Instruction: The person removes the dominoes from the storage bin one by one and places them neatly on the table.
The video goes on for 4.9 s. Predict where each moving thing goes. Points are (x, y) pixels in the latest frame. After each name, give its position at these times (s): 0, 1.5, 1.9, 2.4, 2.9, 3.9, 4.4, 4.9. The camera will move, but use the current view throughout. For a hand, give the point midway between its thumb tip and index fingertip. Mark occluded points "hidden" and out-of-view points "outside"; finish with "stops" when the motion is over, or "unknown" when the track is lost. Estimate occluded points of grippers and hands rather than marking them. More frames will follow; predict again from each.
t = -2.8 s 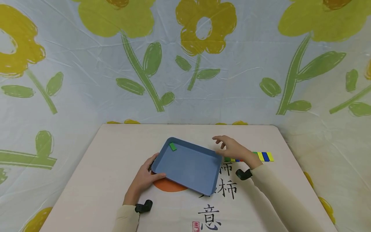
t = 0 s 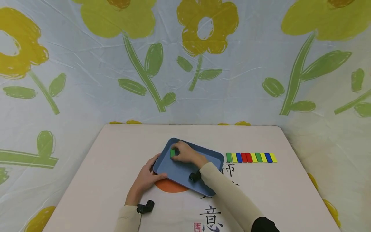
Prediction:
green domino: (173, 153) (215, 147) (231, 150) (249, 153) (263, 154) (279, 157) stops
right hand: (171, 154) (216, 148) (233, 151) (251, 154) (265, 156) (282, 159) stops

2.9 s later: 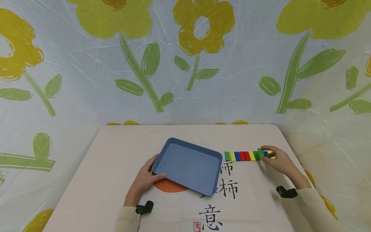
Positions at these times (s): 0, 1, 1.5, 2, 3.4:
green domino: (261, 153) (277, 155) stops
right hand: (262, 154) (279, 157) stops

